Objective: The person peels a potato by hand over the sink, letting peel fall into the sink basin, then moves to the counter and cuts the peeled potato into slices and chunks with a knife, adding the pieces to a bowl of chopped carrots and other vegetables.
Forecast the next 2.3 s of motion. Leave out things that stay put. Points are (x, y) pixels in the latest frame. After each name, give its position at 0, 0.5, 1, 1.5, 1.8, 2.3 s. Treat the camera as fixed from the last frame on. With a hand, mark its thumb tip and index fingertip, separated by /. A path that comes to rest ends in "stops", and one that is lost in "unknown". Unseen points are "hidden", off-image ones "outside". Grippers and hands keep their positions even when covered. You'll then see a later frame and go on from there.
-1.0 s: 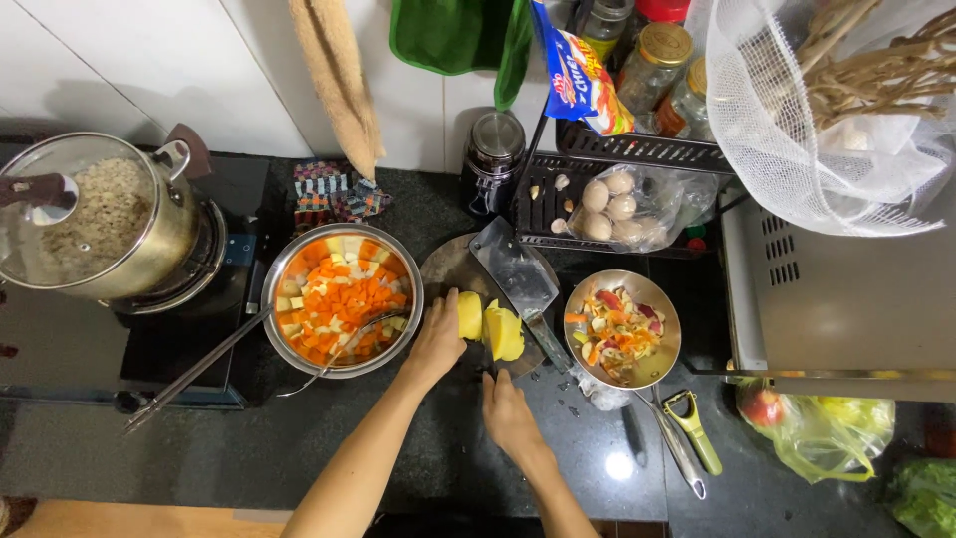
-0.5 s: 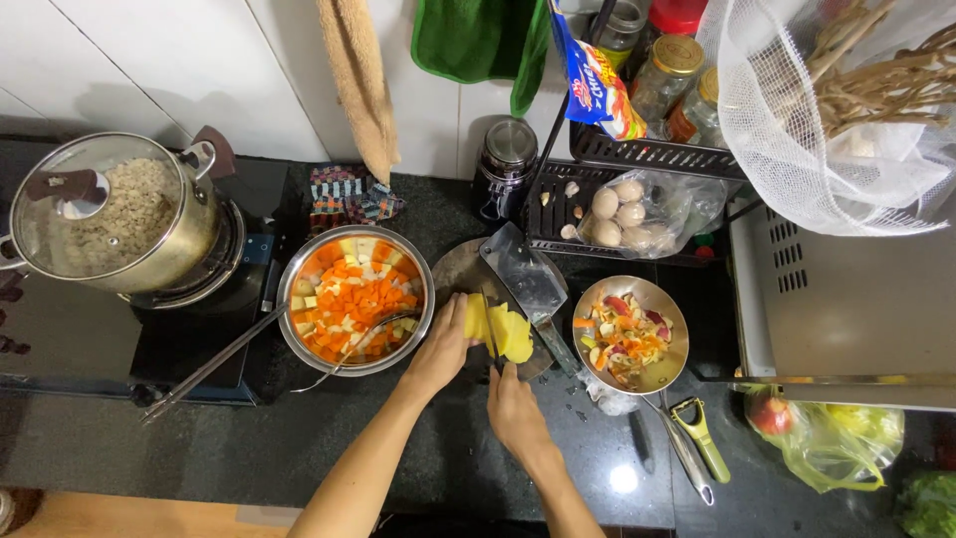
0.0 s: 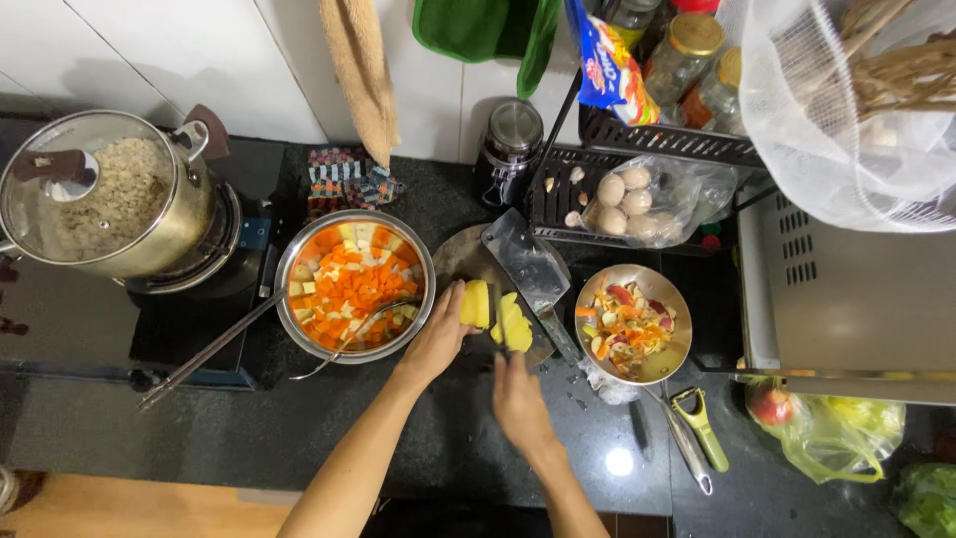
small black-handled knife: (500, 329) (555, 376) (575, 375) (554, 278) (522, 345) (499, 321)
peeled potato slice: (480, 303) (513, 400) (516, 401) (508, 287) (504, 295) (504, 295)
left hand: (471, 326)/(458, 280) (514, 419)/(495, 385) (509, 407)/(503, 383) (505, 315)/(504, 278) (452, 360)/(459, 294) (454, 332)/(481, 295)
right hand: (497, 364)/(507, 366) (526, 417)/(538, 403) (531, 413)/(547, 419) (524, 317)/(531, 313) (510, 367)/(516, 375) (487, 355)/(486, 354)

